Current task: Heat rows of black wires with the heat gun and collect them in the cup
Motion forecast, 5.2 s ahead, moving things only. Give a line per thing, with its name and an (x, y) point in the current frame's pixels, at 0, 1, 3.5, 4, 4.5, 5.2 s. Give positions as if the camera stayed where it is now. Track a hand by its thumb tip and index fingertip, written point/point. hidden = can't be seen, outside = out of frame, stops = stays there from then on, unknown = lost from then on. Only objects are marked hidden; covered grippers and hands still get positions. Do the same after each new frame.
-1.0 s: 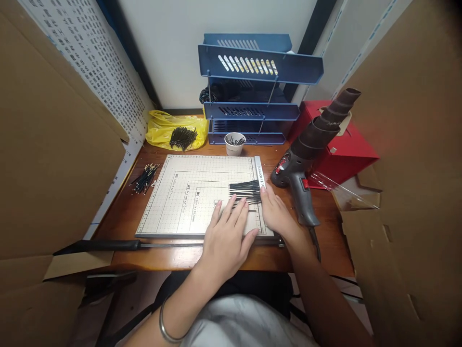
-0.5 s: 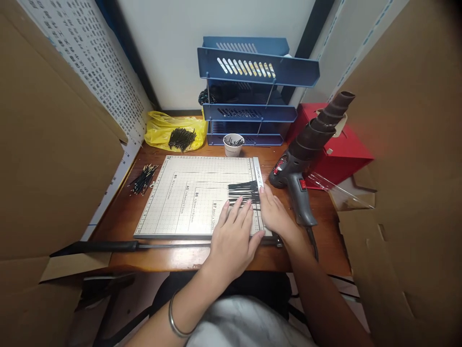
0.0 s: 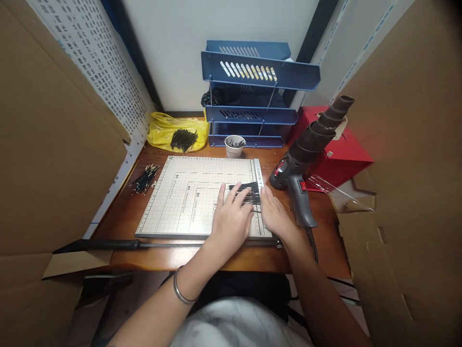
left hand: (252, 209)/(252, 212) (261, 207)/(257, 189) (248, 206)/(245, 182) (252, 204)/(246, 181) stops

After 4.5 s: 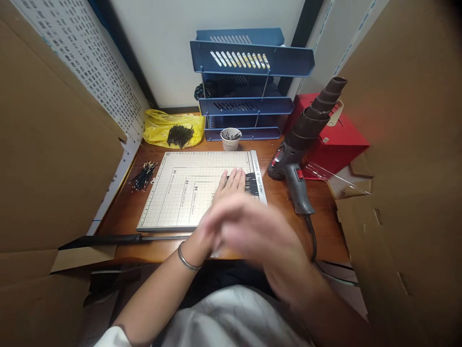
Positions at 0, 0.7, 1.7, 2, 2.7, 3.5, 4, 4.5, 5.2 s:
right hand: (229, 201)/(221, 201) (252, 173)/(248, 174) (253, 177)/(249, 177) (257, 176)/(253, 176) (258, 190)/(260, 175) (256, 183)/(257, 172) (258, 183)/(257, 173) (257, 184)/(255, 174) (258, 185)/(260, 176)

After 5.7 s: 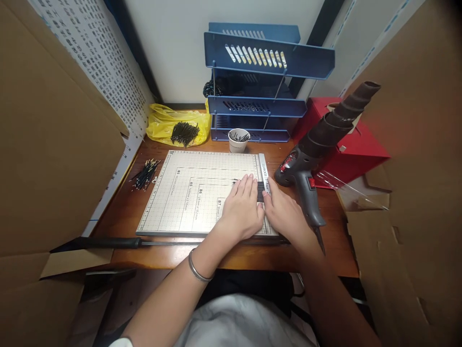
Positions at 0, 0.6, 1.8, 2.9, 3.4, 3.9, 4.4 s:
left hand: (261, 203)/(256, 180) (262, 203)/(256, 180) (262, 204)/(258, 181) (237, 202)/(235, 180) (238, 202)/(238, 181) (240, 200)/(241, 180) (241, 198)/(241, 180)
right hand: (266, 193)/(267, 179) (266, 188)/(267, 179) (272, 186)/(268, 183) (239, 194)/(244, 176) (240, 194)/(244, 176) (242, 194)/(244, 176) (245, 194)/(243, 177)

